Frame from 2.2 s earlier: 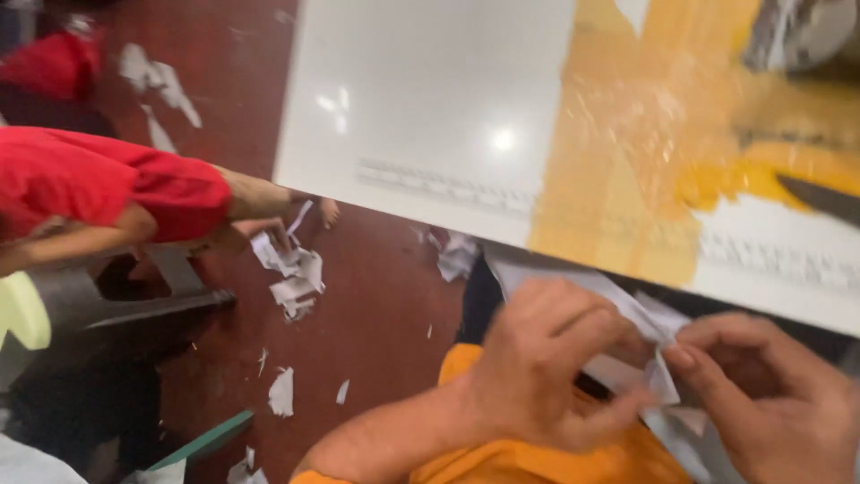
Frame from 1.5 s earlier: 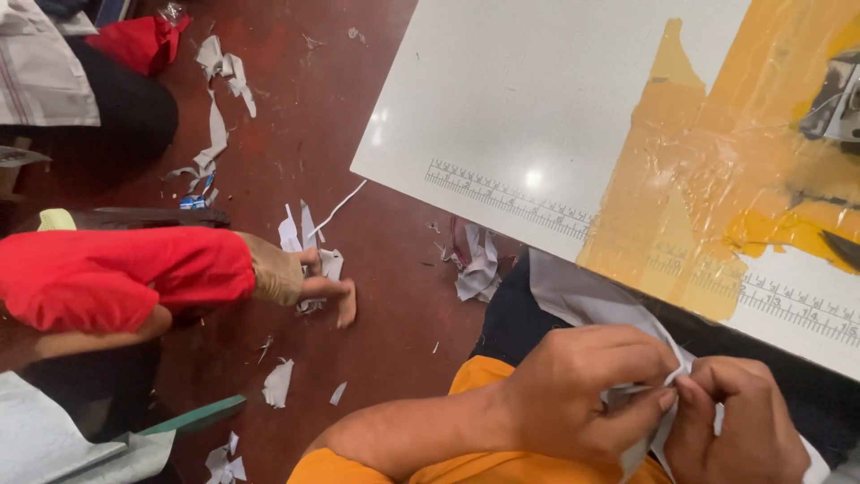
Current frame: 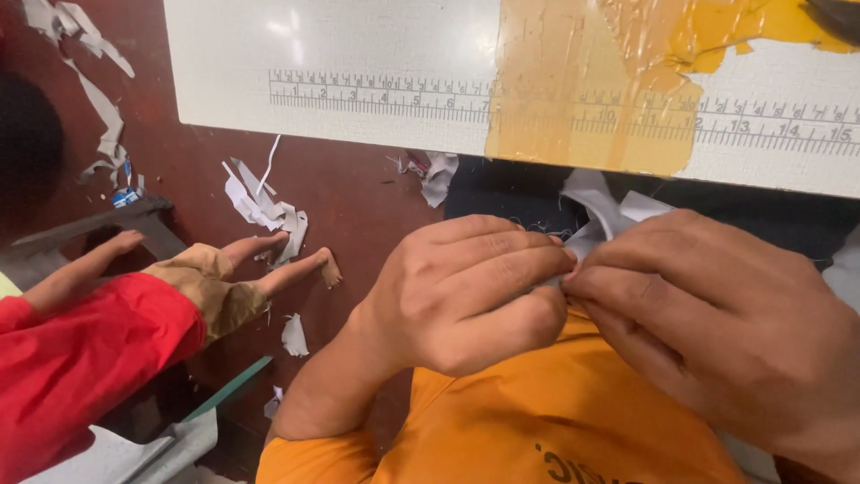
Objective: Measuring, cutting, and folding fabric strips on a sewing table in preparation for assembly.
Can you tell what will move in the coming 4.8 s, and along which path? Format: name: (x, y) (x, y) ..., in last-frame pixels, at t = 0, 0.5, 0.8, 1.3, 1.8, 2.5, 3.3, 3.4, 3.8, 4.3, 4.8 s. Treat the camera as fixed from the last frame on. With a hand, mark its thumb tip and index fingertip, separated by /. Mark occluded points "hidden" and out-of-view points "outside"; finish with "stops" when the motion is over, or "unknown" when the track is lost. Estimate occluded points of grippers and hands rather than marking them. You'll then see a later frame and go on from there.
light grey fabric strip with white edge: (580, 245) (587, 260) (581, 273) (588, 251) (575, 283) (583, 250) (581, 255) (583, 246) (580, 282) (521, 305) (550, 293)
left hand: (561, 278)/(534, 298) (553, 278)/(523, 304) (558, 282)/(523, 299) (565, 294)/(531, 325) (555, 269)/(557, 269) (572, 267)/(575, 266) (563, 259)/(565, 256) (574, 264)/(576, 259) (562, 260)/(563, 253) (517, 293)/(518, 282) (535, 321)/(532, 280)
right hand: (588, 293)/(578, 281) (636, 280)/(631, 263) (604, 309)/(602, 253) (601, 256)/(615, 254) (617, 284)/(619, 280) (611, 263)/(616, 267) (629, 270)/(631, 261) (602, 263)/(607, 258) (662, 316)/(669, 327) (662, 259)/(656, 254) (577, 277)/(574, 271)

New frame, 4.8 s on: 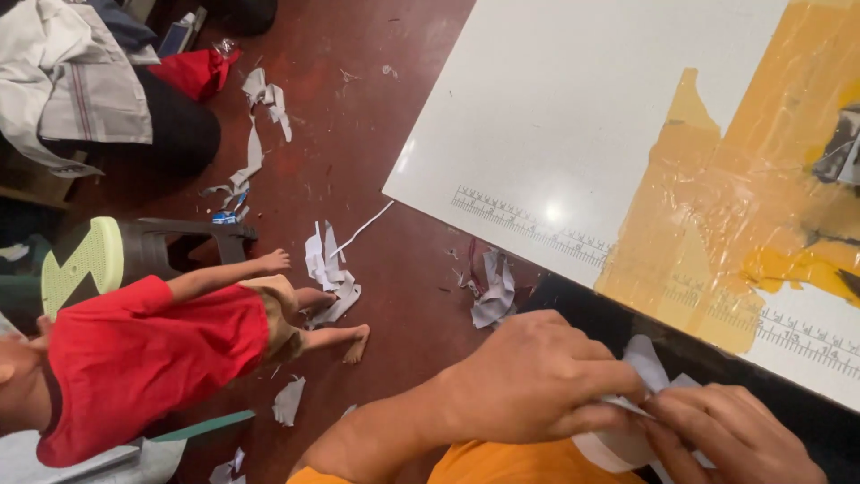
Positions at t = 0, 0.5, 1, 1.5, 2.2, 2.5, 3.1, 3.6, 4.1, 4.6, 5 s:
light grey fabric strip with white edge: (632, 410) (644, 411) (640, 435) (649, 377) (670, 401) (679, 383) (655, 404) (652, 388) (626, 414) (648, 396) (646, 374)
left hand: (624, 421)/(626, 389) (641, 376)/(626, 389) (638, 373)/(647, 386) (635, 365)/(617, 379) (669, 391)/(648, 408) (656, 379)/(633, 398) (652, 385)/(634, 399) (651, 390)/(621, 407) (624, 406)/(646, 386) (631, 373)/(640, 375) (644, 375)/(655, 378)
right hand: (651, 411)/(650, 404) (663, 415)/(651, 398) (683, 396)/(687, 402) (669, 411)/(661, 388) (684, 432)/(691, 444) (715, 431)/(716, 432) (669, 426)/(664, 428) (660, 412)/(666, 432) (676, 436)/(643, 417) (690, 396)/(691, 378) (659, 384)/(673, 393)

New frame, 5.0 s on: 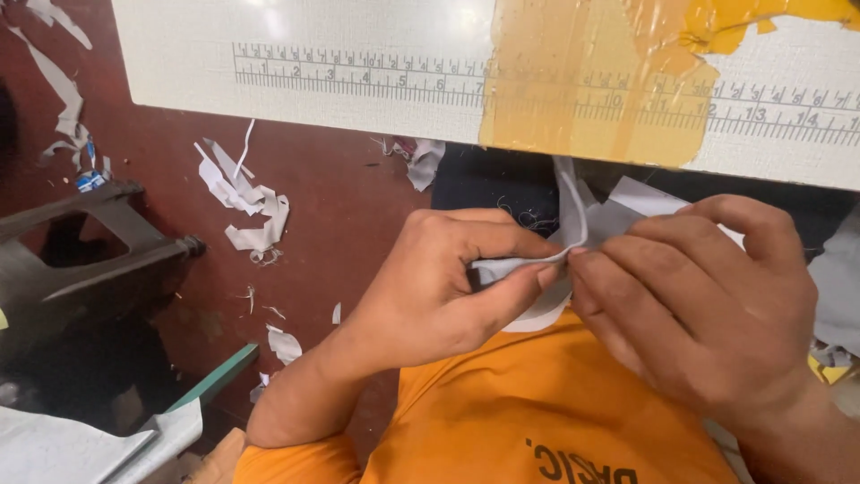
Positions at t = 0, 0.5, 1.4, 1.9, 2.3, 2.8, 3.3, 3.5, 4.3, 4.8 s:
light grey fabric strip with white edge: (558, 258) (567, 255) (531, 312) (543, 262) (549, 248) (560, 289) (567, 277) (544, 332) (545, 258) (554, 290)
left hand: (553, 266)/(569, 261) (557, 264)/(575, 259) (503, 306)/(530, 305) (493, 227)/(498, 248) (519, 255)/(500, 291) (531, 284)/(515, 292) (531, 320)/(507, 315) (536, 329)/(524, 302) (531, 256)/(555, 243) (534, 272)/(561, 277)
right hand: (576, 264)/(595, 267) (578, 263)/(597, 264) (567, 280)/(532, 245) (569, 307)/(581, 283) (569, 288)/(558, 266) (609, 328)/(599, 339) (617, 279)/(594, 266) (573, 318)/(551, 316) (561, 258)/(571, 250) (602, 307)/(602, 309)

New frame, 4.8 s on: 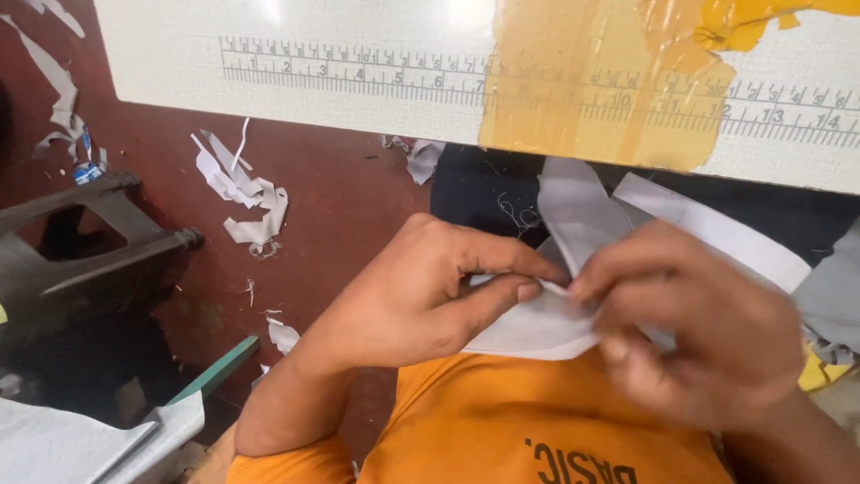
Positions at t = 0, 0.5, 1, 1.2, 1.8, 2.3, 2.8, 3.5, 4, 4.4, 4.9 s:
light grey fabric strip with white edge: (554, 307) (528, 301) (538, 282) (543, 291) (563, 273) (557, 275) (549, 231) (546, 278) (554, 253) (559, 267) (571, 280)
left hand: (534, 287)/(562, 292) (482, 303)/(508, 301) (491, 247)/(492, 284) (496, 286)/(486, 316) (500, 267)/(486, 311) (540, 275)/(510, 307) (541, 284)/(541, 295) (530, 255)/(540, 249) (550, 264)/(564, 269) (547, 265)/(562, 276) (553, 283)/(559, 302)
right hand: (604, 327)/(604, 328) (563, 286)/(532, 245) (547, 298)/(570, 281) (579, 310)/(576, 283) (616, 287)/(605, 268) (577, 279)/(591, 282) (597, 236)/(575, 226) (623, 255)/(625, 215) (584, 258)/(594, 256) (584, 271)/(589, 258) (605, 371)/(600, 355)

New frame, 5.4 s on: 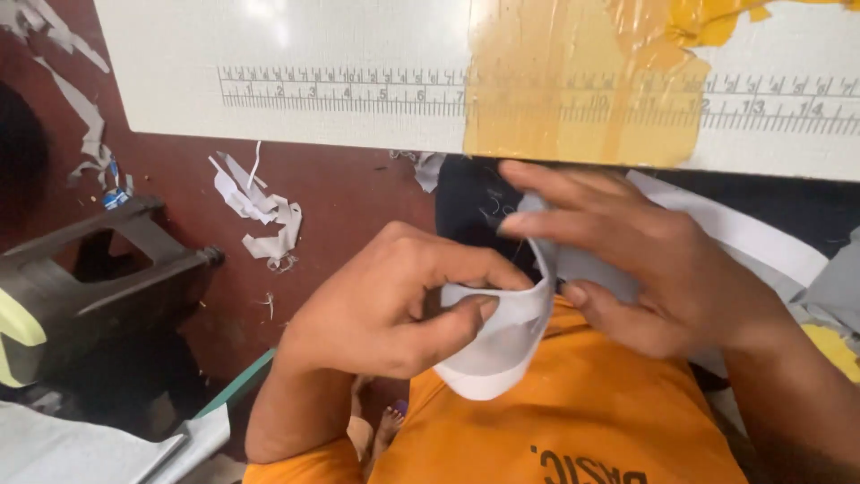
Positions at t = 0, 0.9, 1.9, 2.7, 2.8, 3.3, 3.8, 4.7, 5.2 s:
light grey fabric strip with white edge: (517, 316) (542, 252) (524, 255) (544, 285) (536, 289) (557, 304) (528, 294) (539, 288) (538, 288)
left hand: (483, 305)/(523, 303) (524, 264)/(514, 301) (498, 270)/(527, 245) (523, 285)/(534, 285) (514, 283)/(529, 278) (527, 292)/(543, 286) (498, 297)/(520, 303) (511, 281)/(492, 330) (504, 295)/(500, 325)
right hand: (566, 284)/(533, 237) (563, 282)/(573, 286) (538, 255)/(531, 237) (571, 276)/(588, 271) (594, 287)/(604, 277) (601, 306)/(629, 315) (628, 256)/(624, 265) (583, 319)/(568, 295) (608, 319)/(602, 305)

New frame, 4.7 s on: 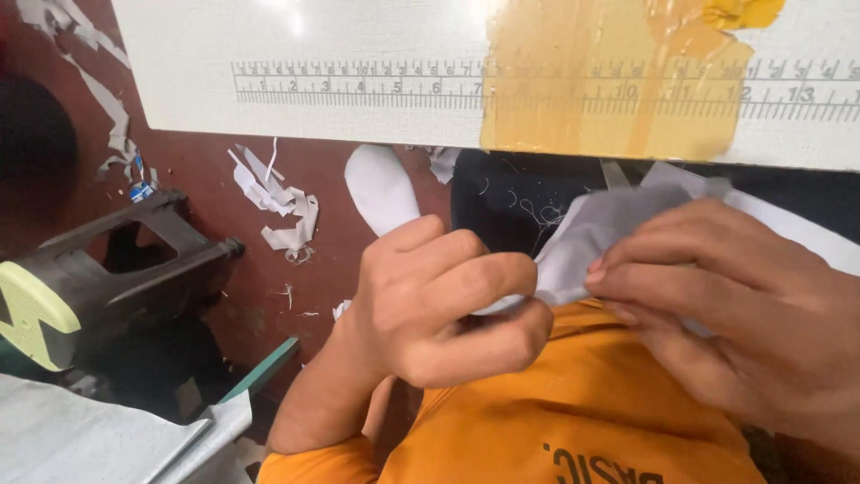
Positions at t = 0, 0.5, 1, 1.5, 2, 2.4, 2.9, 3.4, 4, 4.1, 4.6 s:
light grey fabric strip with white edge: (562, 276) (562, 275) (564, 267) (557, 282) (561, 277) (544, 329) (539, 262) (552, 273) (558, 272) (563, 277) (555, 288)
left hand: (532, 268)/(512, 318) (525, 282)/(521, 313) (560, 289)/(533, 307) (551, 287)/(531, 307) (545, 267)/(531, 298) (539, 297)/(542, 285) (525, 259)/(529, 257) (538, 260)/(552, 262) (530, 272)/(559, 269) (539, 278)/(570, 275) (532, 273)/(568, 260)
right hand: (608, 309)/(593, 284) (635, 310)/(629, 295) (590, 288)/(598, 291) (581, 301)/(585, 302) (583, 279)/(589, 287) (593, 321)/(587, 326) (566, 281)/(550, 250) (576, 261)/(569, 261) (613, 297)/(624, 283) (575, 290)/(595, 271) (595, 314)/(603, 310)

